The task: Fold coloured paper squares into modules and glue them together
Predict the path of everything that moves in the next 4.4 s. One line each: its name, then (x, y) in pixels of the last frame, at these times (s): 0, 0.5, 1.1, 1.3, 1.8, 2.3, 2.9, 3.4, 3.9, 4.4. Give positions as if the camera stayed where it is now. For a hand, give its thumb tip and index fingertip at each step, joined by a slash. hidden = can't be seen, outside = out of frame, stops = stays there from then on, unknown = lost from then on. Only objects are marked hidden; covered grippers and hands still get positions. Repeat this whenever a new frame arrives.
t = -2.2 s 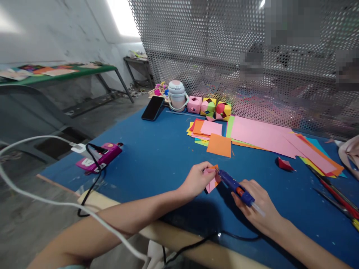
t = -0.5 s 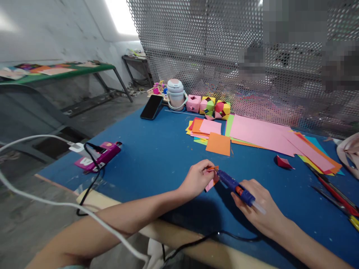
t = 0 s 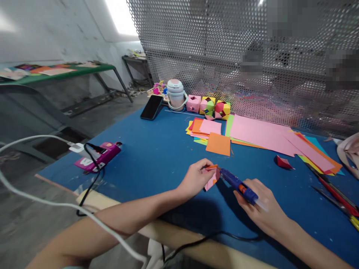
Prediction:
blue hot glue gun: (239, 186) (252, 177) (253, 170) stops
pink and orange origami module: (212, 179) (211, 175) (211, 174) (212, 176) (215, 180) (216, 182) (216, 185) (215, 184) (215, 177) (213, 184)
left hand: (215, 170)/(215, 172) (215, 171)/(212, 167) (216, 167)/(210, 165) (218, 169)/(212, 167) (218, 171)/(215, 170) (215, 171)/(216, 174) (216, 173)/(218, 176) (215, 171)/(214, 174) (213, 171)/(209, 173) (217, 171)/(219, 176)
right hand: (238, 192)/(241, 198) (247, 182)/(241, 187) (252, 189)/(265, 198) (244, 193)/(251, 202) (223, 170)/(223, 174) (223, 173)/(221, 174) (221, 173)/(222, 173) (222, 172)/(219, 172) (220, 172)/(218, 173) (220, 175)/(222, 183)

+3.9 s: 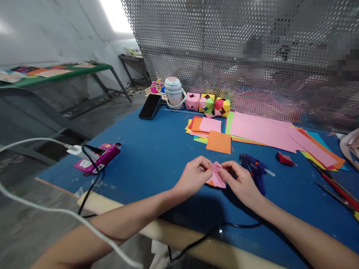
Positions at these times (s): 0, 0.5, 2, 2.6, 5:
pink and orange origami module: (216, 176) (214, 183) (225, 171) (268, 151) (268, 151)
left hand: (214, 170)/(210, 172) (218, 170)/(220, 174) (218, 171)/(223, 160) (216, 169)/(217, 176) unknown
right hand: (221, 170)/(219, 171) (221, 174)/(223, 182) (239, 166)/(234, 169) (284, 167)/(276, 163) (232, 156)/(232, 159)

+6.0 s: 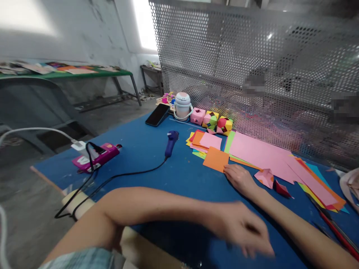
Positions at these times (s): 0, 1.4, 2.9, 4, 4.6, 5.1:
red paper square with creases: hidden (196, 139) (198, 145) (197, 163) (208, 179) (211, 177)
flat red paper square: hidden hidden (207, 136) (216, 156) (212, 147) (212, 147)
left hand: (261, 268)/outside (220, 169)/(225, 172) (195, 145)/(192, 148) (196, 159)/(187, 164) (205, 174)/(202, 178) (208, 179)/(206, 181)
right hand: (226, 173)/(223, 172) (199, 137)/(199, 140) (213, 130)/(210, 134) (222, 149)/(223, 153) (219, 155)/(216, 157) (220, 168)/(217, 162)

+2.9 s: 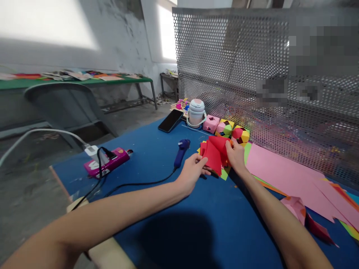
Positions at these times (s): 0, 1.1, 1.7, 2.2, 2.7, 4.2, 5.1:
red paper square with creases: (211, 158) (209, 180) (222, 203) (226, 203) (222, 215) (227, 232) (231, 231)
flat red paper square: (221, 147) (230, 172) (226, 160) stops
left hand: (208, 158)/(204, 161) (208, 176)/(197, 180) (219, 198)/(214, 201) (223, 207)/(221, 209) (221, 250)/(219, 251) (212, 217)/(214, 224) (218, 227)/(223, 230)
right hand: (229, 141)/(225, 145) (238, 164)/(239, 169) (236, 172)/(231, 174) (238, 193)/(234, 182) (236, 214)/(234, 198) (241, 233)/(229, 228) (244, 228)/(237, 223)

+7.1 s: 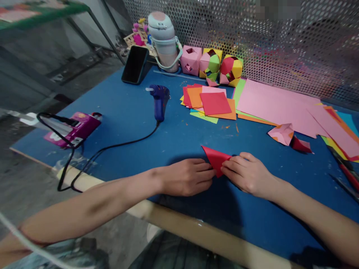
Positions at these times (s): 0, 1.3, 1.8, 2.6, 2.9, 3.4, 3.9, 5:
left hand: (210, 184)/(209, 187) (215, 195)/(214, 191) stops
right hand: (229, 172)/(221, 170) (218, 159)/(209, 153) (218, 158)/(207, 149) (215, 149)/(206, 148) (213, 147)/(203, 147) (242, 162)/(233, 159) (235, 172)/(225, 163) (233, 172)/(231, 161)

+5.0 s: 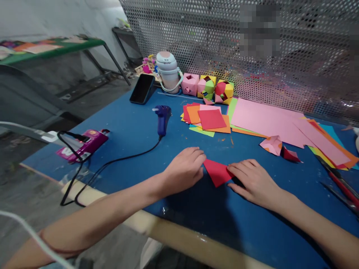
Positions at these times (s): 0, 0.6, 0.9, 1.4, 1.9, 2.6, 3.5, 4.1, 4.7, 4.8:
red paper square with creases: (218, 173) (219, 174) (221, 175) (222, 158) (223, 165) (221, 172) (216, 173) stops
left hand: (204, 168)/(206, 162) (211, 179)/(219, 169) (213, 171)/(213, 171) (216, 162)/(214, 163) (212, 158)/(211, 158) (206, 157)/(209, 159) stops
right hand: (229, 182)/(227, 171) (229, 178)/(224, 167) (230, 171)/(225, 165) (235, 158)/(239, 144) (236, 171)/(229, 158) (232, 168)/(229, 170) (228, 181)/(219, 178) (226, 184)/(218, 184) (225, 186)/(218, 186) (226, 186)/(219, 187)

